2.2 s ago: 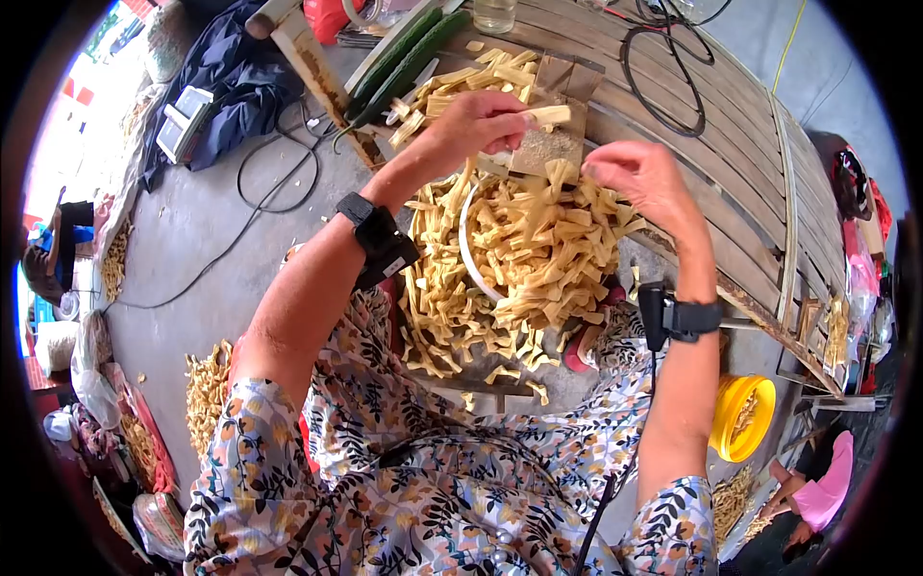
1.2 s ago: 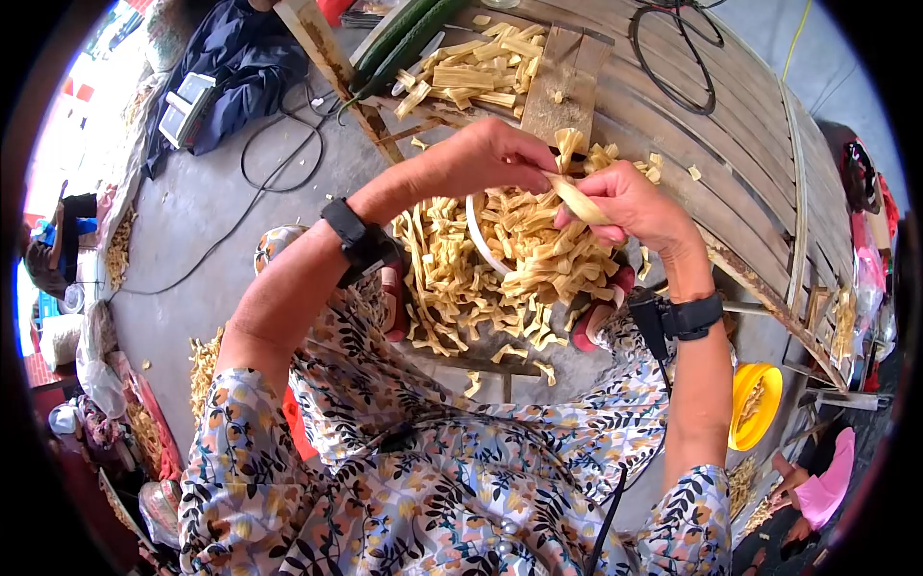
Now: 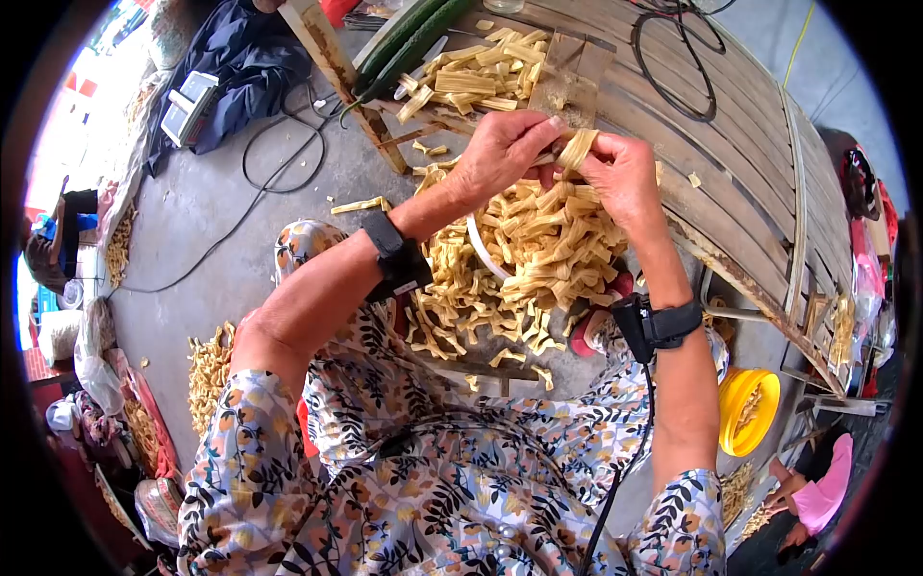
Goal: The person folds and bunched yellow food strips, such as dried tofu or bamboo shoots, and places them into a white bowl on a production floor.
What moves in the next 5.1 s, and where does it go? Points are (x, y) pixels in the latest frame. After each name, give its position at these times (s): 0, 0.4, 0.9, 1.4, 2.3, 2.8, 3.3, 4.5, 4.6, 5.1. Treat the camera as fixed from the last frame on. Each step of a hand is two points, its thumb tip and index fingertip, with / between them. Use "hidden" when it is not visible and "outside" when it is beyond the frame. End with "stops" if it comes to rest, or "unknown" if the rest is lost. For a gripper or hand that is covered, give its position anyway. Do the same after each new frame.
long yellow tofu skin strip: (573, 150) (560, 151) (563, 148) (560, 122) (564, 108) (566, 176) (573, 174) (587, 151) (583, 153) (568, 163)
left hand: (558, 131)/(566, 142) (558, 137)/(558, 143) (551, 152)/(553, 177) (543, 132)/(538, 147) (549, 115)/(551, 113) (531, 174)/(539, 166) (558, 177)/(575, 199) (572, 151)/(573, 178) (559, 157)/(559, 184) (546, 152)/(539, 179)
right hand: (562, 156)/(564, 152) (583, 142)/(578, 137) (577, 143)/(569, 139) (600, 115)/(596, 118) (629, 122)/(632, 125) (590, 174)/(593, 185) (556, 167)/(545, 149) (627, 130)/(622, 125) (629, 129)/(622, 127) (580, 151)/(579, 145)

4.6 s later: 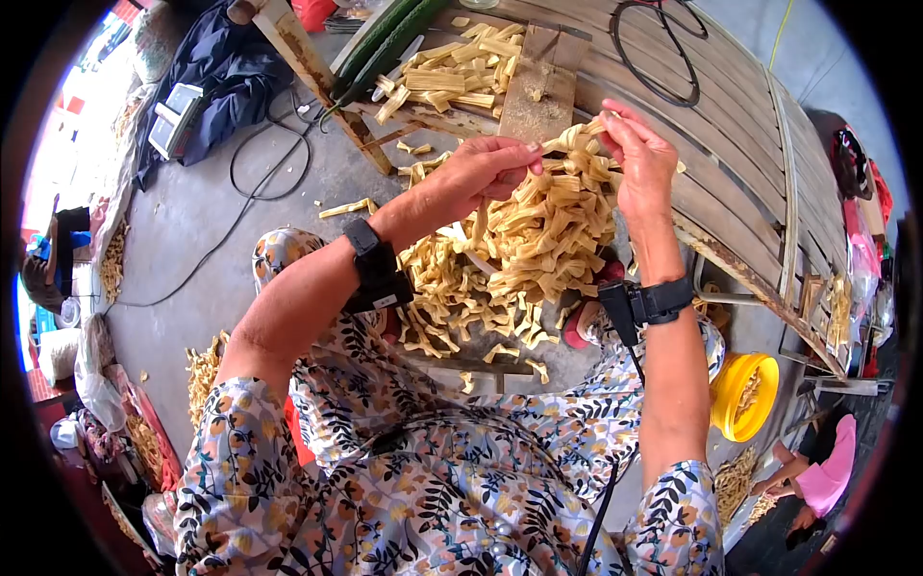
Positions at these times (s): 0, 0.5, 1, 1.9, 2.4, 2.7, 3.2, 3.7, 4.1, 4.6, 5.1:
long yellow tofu skin strip: (560, 143) (544, 153) (532, 132) (545, 66) (543, 58) (547, 56) (528, 71) (543, 116) (529, 117) (546, 158) (506, 252)
left hand: (534, 148)/(535, 175) (520, 144)/(514, 171) (509, 130)/(504, 154) (528, 63)/(522, 85) (523, 56)/(524, 68) (527, 54)/(526, 64) (520, 79)/(525, 83) (517, 118)/(528, 133) (510, 117)/(522, 124) (515, 158)/(524, 147) (493, 134)/(493, 144)
right hand: (605, 115)/(598, 114) (555, 141)/(554, 135) (555, 134)/(551, 123) (593, 53)/(580, 66) (598, 52)/(586, 66) (598, 51)/(587, 65) (583, 99)/(587, 113) (591, 127)/(582, 114) (555, 144)/(550, 121) (557, 143)/(556, 150) (545, 224)/(542, 222)

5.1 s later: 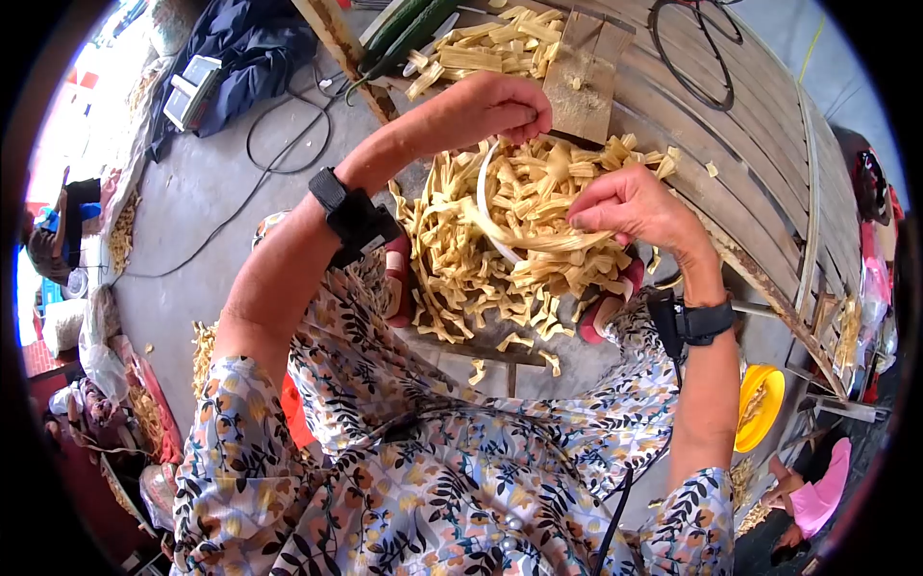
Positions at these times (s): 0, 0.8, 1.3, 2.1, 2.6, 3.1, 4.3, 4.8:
long yellow tofu skin strip: (541, 242) (562, 177) (568, 165) (575, 133) (588, 126) (579, 125) (586, 94) (585, 127)
left hand: (538, 118)/(537, 129) (524, 150)/(517, 151) (557, 164)/(548, 186) (575, 132)/(560, 133) (564, 125)/(571, 149) (562, 113)/(562, 138) (575, 99)/(576, 96) (557, 131)/(560, 139)
right hand: (584, 217)/(581, 214) (582, 202)/(579, 204) (547, 175)/(546, 148) (574, 146)/(577, 148) (633, 105)/(624, 106) (602, 114)/(596, 113) (641, 103)/(641, 102) (621, 125)/(615, 114)

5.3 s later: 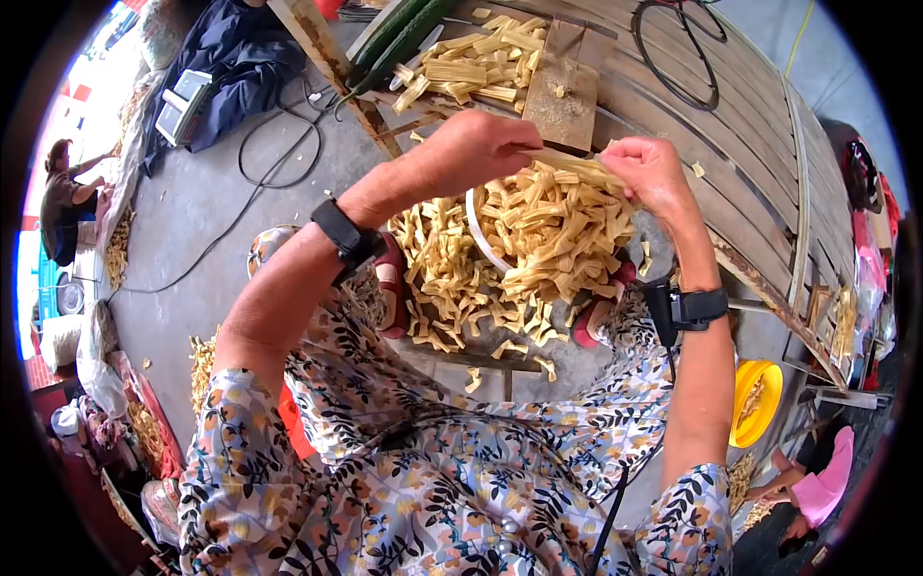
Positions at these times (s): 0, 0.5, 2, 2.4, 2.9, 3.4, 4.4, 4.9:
long yellow tofu skin strip: (568, 163) (575, 152) (565, 138) (563, 138) (566, 58) (546, 59) (585, 172) (564, 149)
left hand: (528, 162)/(532, 152) (559, 147)/(569, 165) (547, 140)/(547, 166) (548, 133)/(543, 161) (544, 57)/(542, 69) (533, 58)/(527, 68) (562, 157)/(570, 147) (559, 163)/(572, 188)
right hand: (594, 158)/(592, 167) (558, 166)/(538, 141) (589, 128)/(584, 122) (587, 129)/(581, 129) (621, 61)/(617, 75) (610, 68)/(609, 84) (577, 151)/(565, 165) (566, 143)/(543, 125)

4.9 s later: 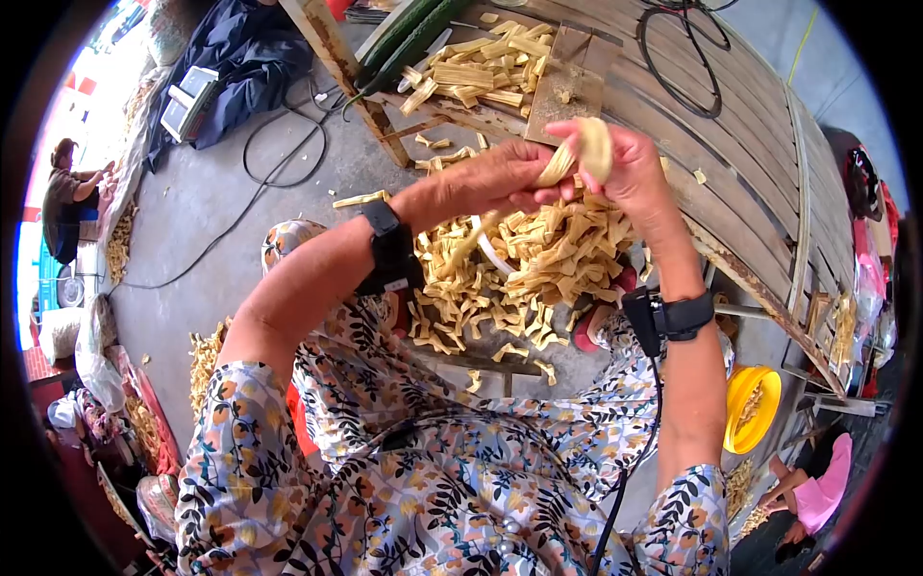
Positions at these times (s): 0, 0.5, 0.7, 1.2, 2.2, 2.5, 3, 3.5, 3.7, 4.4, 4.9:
long yellow tofu skin strip: (570, 156) (578, 144) (577, 144) (586, 138) (577, 92) (577, 61) (543, 58) (586, 172) (577, 172) (573, 151) (570, 146)
left hand: (564, 169)/(576, 193) (560, 129)/(564, 142) (571, 157)/(558, 167) (569, 134)/(572, 161) (555, 96)/(552, 113) (557, 58)/(552, 71) (533, 68)/(527, 75) (577, 176)/(583, 160) (546, 151)/(540, 146) (566, 141)/(574, 154) (574, 147)/(561, 143)
right hand: (572, 150)/(550, 131) (570, 147)/(571, 137) (567, 161)/(566, 153) (648, 114)/(639, 110) (633, 81)/(627, 94) (628, 68)/(622, 79) (628, 93)/(622, 106) (581, 140)/(570, 154) (578, 166)/(572, 174) (577, 148)/(584, 127) (566, 154)/(563, 158)

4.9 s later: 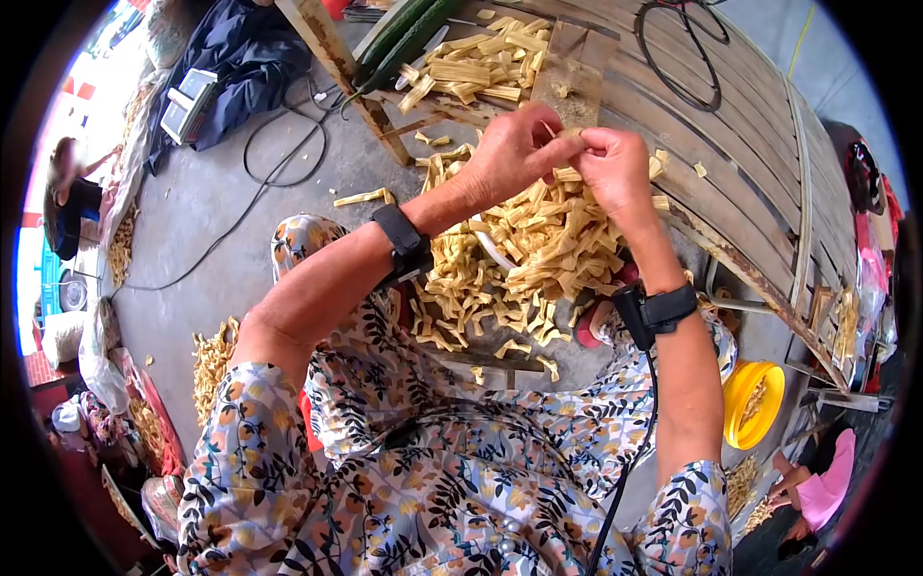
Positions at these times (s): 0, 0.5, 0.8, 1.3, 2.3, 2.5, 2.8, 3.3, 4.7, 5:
long yellow tofu skin strip: (568, 140) (584, 132) (578, 137) (553, 156) (570, 147) (567, 141) (533, 95) (506, 88) (510, 88) (517, 108)
left hand: (573, 141)/(559, 137) (568, 134)/(575, 151) (571, 132)/(578, 146) (580, 123)/(596, 153) (562, 139)/(568, 166) (557, 142)/(562, 161) (526, 72)/(547, 77) (488, 49)/(508, 55) (491, 52)/(507, 58) (527, 76)/(540, 83)
right hand: (564, 148)/(562, 152) (626, 112)/(626, 116) (620, 114)/(619, 117) (617, 110)/(615, 116) (585, 134)/(583, 133) (614, 112)/(607, 115) (544, 145)/(538, 132) (549, 130)/(537, 107) (530, 120)/(534, 97) (524, 160)/(512, 139)

